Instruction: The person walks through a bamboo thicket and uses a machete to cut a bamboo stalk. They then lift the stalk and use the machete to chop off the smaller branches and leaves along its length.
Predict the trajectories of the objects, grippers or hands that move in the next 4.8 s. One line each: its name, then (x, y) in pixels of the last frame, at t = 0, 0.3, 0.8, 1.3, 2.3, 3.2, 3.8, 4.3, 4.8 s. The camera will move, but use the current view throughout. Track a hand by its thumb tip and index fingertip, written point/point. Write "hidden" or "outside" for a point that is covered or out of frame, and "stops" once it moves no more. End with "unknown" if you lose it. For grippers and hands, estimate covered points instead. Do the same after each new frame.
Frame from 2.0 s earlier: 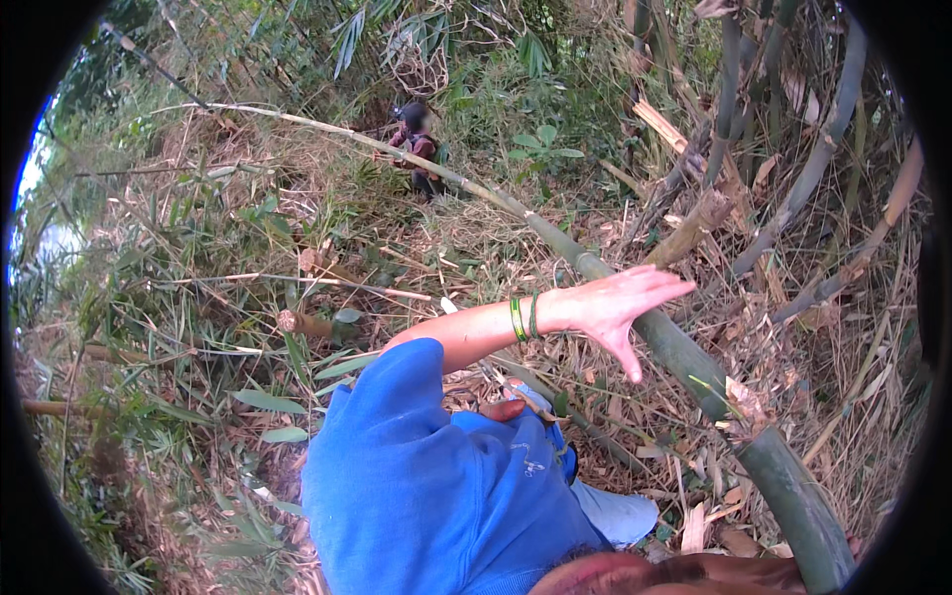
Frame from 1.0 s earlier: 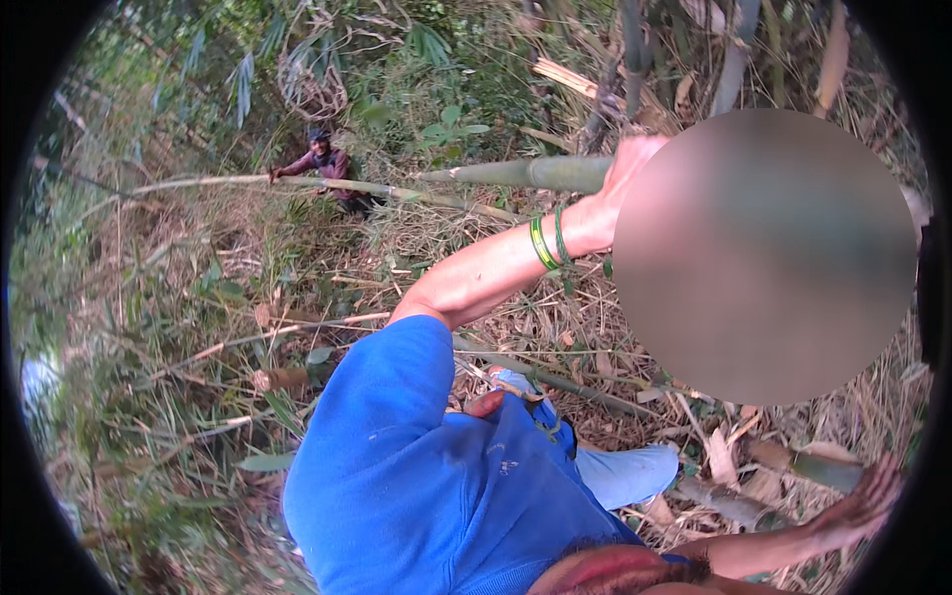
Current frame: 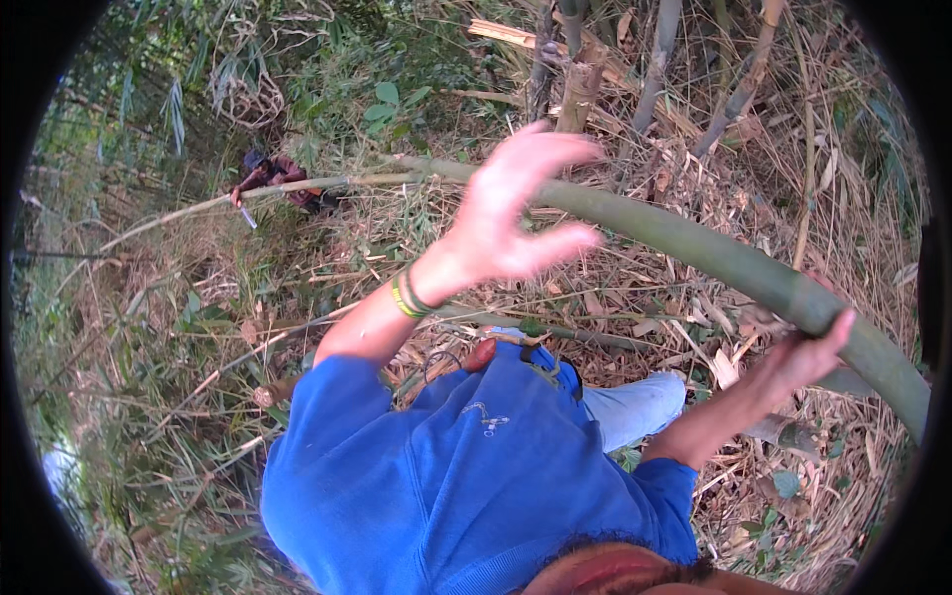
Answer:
long green bamboo stalk: (654, 231) (601, 241) (621, 287) (757, 395) (724, 457) (692, 422) (657, 385) (688, 414) (688, 414)
left hand: (608, 258)/(603, 137) (584, 315)/(581, 216) (667, 368)/(691, 335) (740, 404)/(757, 386) (801, 499)/(837, 453) (802, 444)/(812, 416) (805, 441)/(817, 424) (808, 432)/(817, 403) (815, 423)/(816, 399)

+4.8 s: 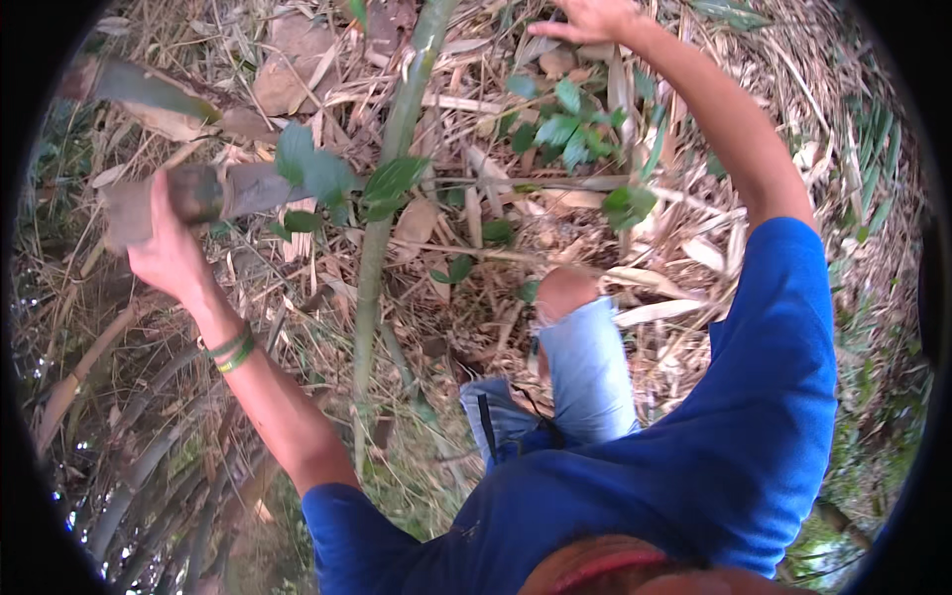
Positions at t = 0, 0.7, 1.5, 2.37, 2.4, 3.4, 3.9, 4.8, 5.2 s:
left hand: (157, 180)/(156, 190) (201, 196)/(187, 220) (197, 224)/(178, 233) (203, 228)/(181, 245) (199, 227)/(181, 243) outside unknown
right hand: (537, 35)/outside (591, 75)/(571, 33) (609, 110)/(595, 72) (552, 42)/(539, 35) (548, 34)/(534, 28) outside unknown

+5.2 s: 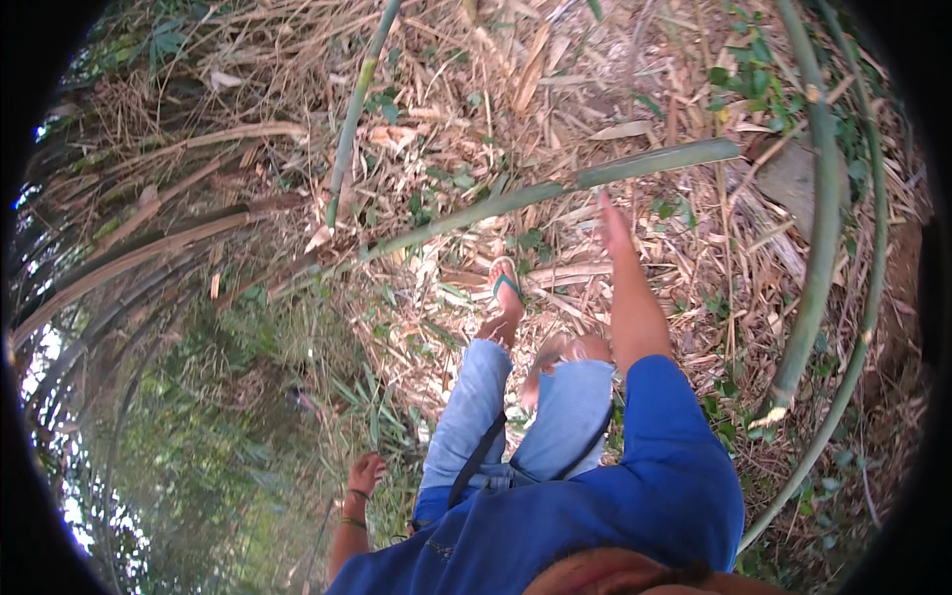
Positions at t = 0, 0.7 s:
long green bamboo stalk: (558, 187) (526, 199)
left hand: (371, 456)/(371, 446) (459, 495)/(462, 491)
right hand: (600, 194)/(601, 205) (579, 169)/(591, 170)

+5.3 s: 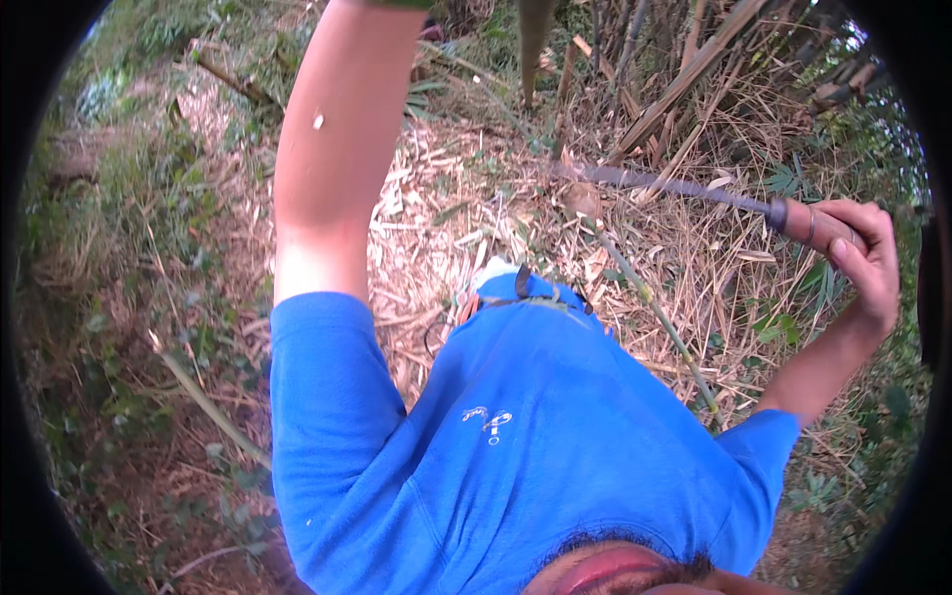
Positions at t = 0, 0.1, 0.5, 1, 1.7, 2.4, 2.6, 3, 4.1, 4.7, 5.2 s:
long green bamboo stalk: hidden outside (427, 9) (328, 160) (310, 191) (382, 153) (394, 141) (347, 26) outside outside outside
machete with reddish wooden handle: (707, 193) (729, 133) (612, 106) (438, 135) (380, 149) (457, 122) (464, 114) (525, 36) (565, 39) (563, 43) (535, 61)
right hand: (832, 255)/(813, 215) (823, 251)/(796, 213) (562, 148)/(570, 147) (411, 132)/(421, 147) (344, 151)/(351, 169) (419, 119)/(411, 136) (433, 111)/(424, 124) (504, 100)/(509, 98) (542, 70)/(555, 85) (542, 87)/(552, 94) (523, 108)/(529, 113)

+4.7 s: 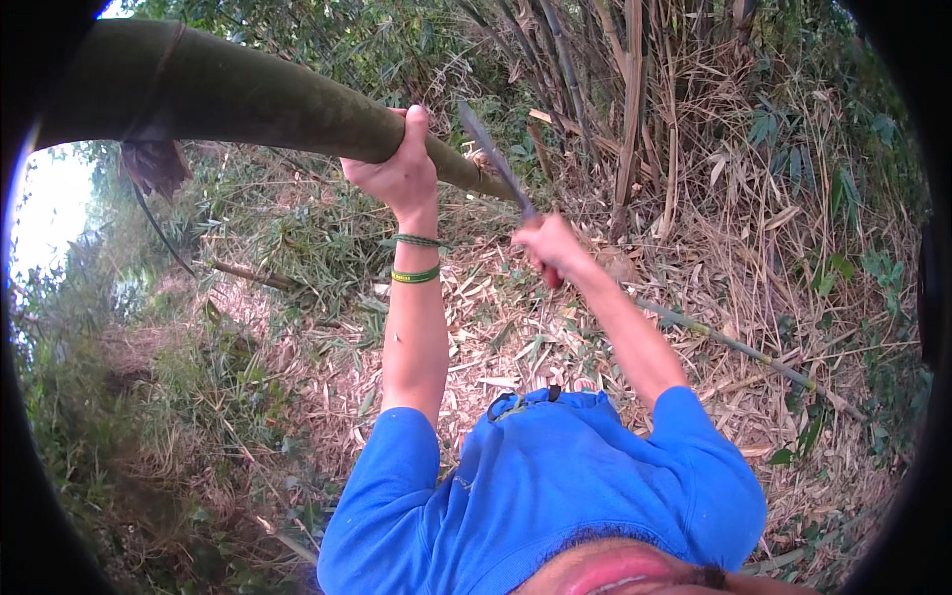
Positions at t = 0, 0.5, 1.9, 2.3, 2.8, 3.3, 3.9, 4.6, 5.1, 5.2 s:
long green bamboo stalk: (357, 126) (350, 154) (370, 149) (340, 213) (338, 242) (344, 251) (369, 276) (386, 266) (411, 227) (408, 219)
machete with reddish wooden handle: (510, 181) (498, 203) (508, 206) (561, 79) (481, 86) (479, 141) (496, 243) (488, 179) (520, 176) (537, 108)
left hand: (417, 111)/(399, 115) (415, 134)/(401, 140) (433, 120)/(416, 126) (410, 171)/(376, 171) (399, 213)/(356, 204) (420, 225)/(377, 209) (420, 236)/(373, 238) (449, 242)/(403, 229) (465, 194)/(420, 184) (466, 185)/(424, 175)
right hand: (514, 235)/(525, 237) (510, 252)/(518, 254) (516, 235)/(523, 242) (519, 161)/(532, 183) (480, 160)/(499, 171) (498, 207)/(512, 207) (510, 277)/(531, 280) (516, 240)/(529, 244) (526, 239)/(538, 244) (527, 189)/(543, 202)

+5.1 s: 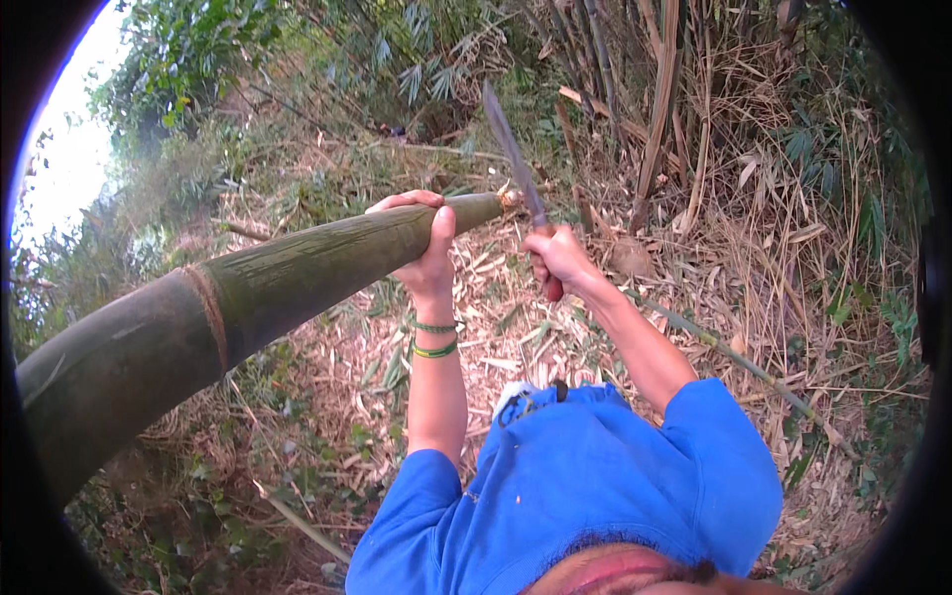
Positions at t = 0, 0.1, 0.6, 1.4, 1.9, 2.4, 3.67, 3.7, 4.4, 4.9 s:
long green bamboo stalk: (387, 241) (384, 232) (392, 188) (388, 204) (408, 196) (397, 165) (369, 224) (370, 225) (359, 244) (351, 260)
machete with reddish wooden handle: (522, 176) (540, 107) (558, 115) (619, 129) (524, 176) (525, 194) (529, 169) (533, 160) (515, 211) (479, 212)
left hand: (447, 207)/(399, 195) (449, 196)/(403, 185) (459, 162)/(417, 155) (452, 171)/(414, 163) (477, 186)/(441, 158) (467, 158)/(434, 140) (420, 196)/(392, 186) (419, 198)/(390, 188) (393, 221)/(364, 209) (389, 235)/(355, 228)
right hand: (523, 243)/(535, 251) (523, 197)/(539, 213) (538, 205)/(550, 214) (533, 195)/(540, 211) (514, 222)/(528, 233) (534, 242)/(539, 248) (510, 243)/(518, 252) (506, 240)/(516, 252) (507, 265)/(517, 268) (485, 265)/(494, 274)

